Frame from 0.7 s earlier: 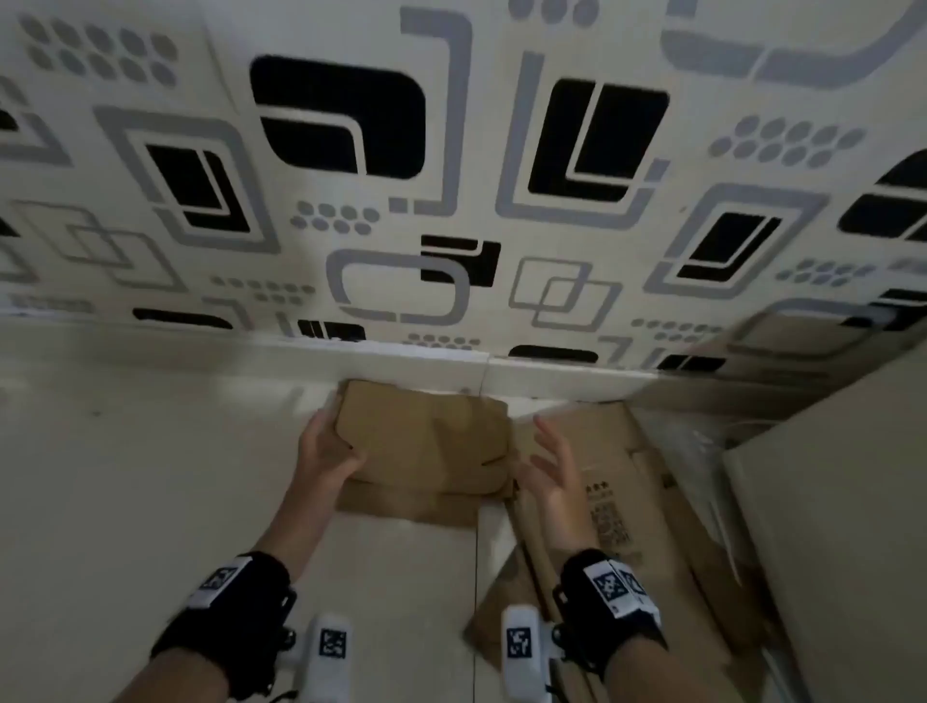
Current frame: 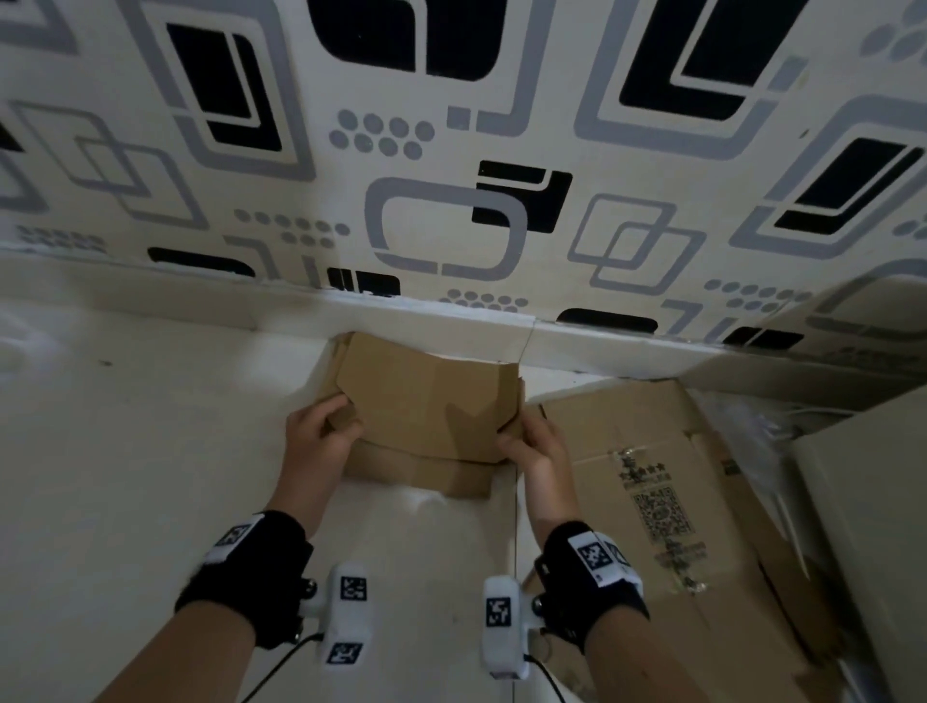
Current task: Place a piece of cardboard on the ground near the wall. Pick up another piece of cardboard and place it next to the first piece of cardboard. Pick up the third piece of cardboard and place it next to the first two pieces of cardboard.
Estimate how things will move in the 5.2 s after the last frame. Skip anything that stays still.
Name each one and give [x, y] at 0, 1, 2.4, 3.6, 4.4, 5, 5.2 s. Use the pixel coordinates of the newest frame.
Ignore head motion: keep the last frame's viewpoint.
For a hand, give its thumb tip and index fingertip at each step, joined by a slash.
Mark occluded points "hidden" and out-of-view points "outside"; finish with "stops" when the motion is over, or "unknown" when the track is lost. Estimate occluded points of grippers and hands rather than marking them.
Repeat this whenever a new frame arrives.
small plain flattened cardboard: [426, 415] [398, 419] [398, 419] hidden hidden hidden hidden
flattened cardboard with QR code: [666, 519] [666, 519] [662, 492] [386, 420] [386, 434] [395, 435] [395, 435]
torn cardboard with white shipping label: [534, 608] [534, 608] [534, 608] [534, 608] [534, 608] [648, 591] [648, 593]
left hand: [362, 420]/[354, 401] [598, 440]/[571, 388] [555, 377]/[549, 393] [244, 403]/[248, 419] [301, 388]/[298, 338] [629, 519]/[620, 532] [633, 527]/[627, 538]
right hand: [494, 430]/[505, 401] [682, 484]/[725, 466] [797, 573]/[853, 577] [517, 422]/[532, 394] [544, 457]/[576, 414] [777, 613]/[833, 609] [784, 619]/[861, 653]

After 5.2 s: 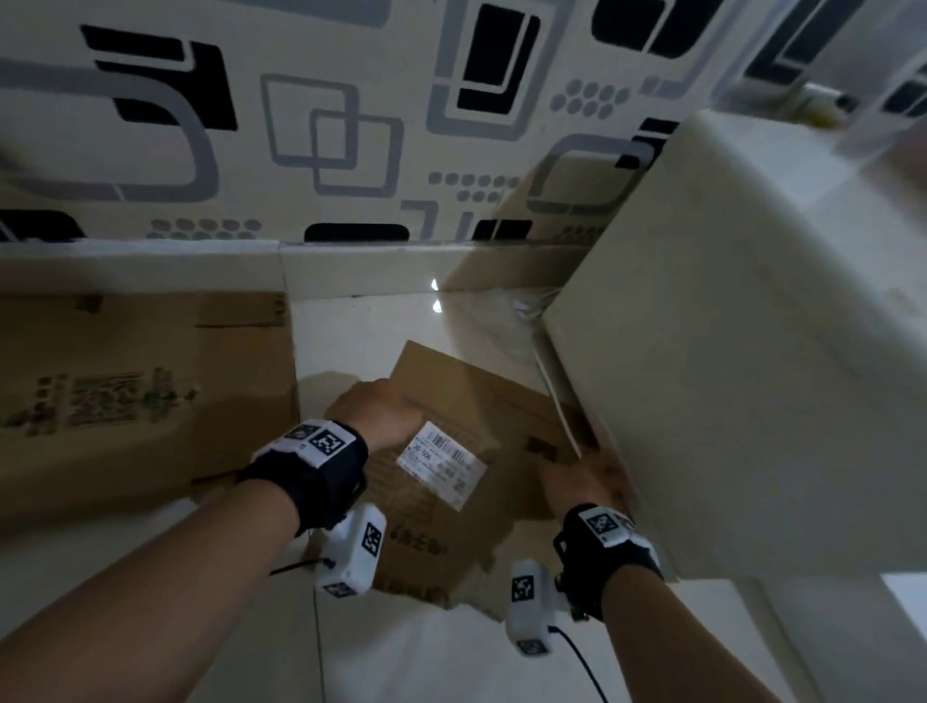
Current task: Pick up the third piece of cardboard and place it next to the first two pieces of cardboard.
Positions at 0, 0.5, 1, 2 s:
torn cardboard with white shipping label: [468, 480] [447, 464] [439, 448] [62, 414]
left hand: [405, 420]/[397, 430] [388, 421]/[364, 389] [395, 361]/[401, 366] [34, 374]/[53, 373]
right hand: [540, 454]/[596, 459] [541, 477]/[568, 486] [556, 460]/[576, 478] [349, 386]/[342, 376]

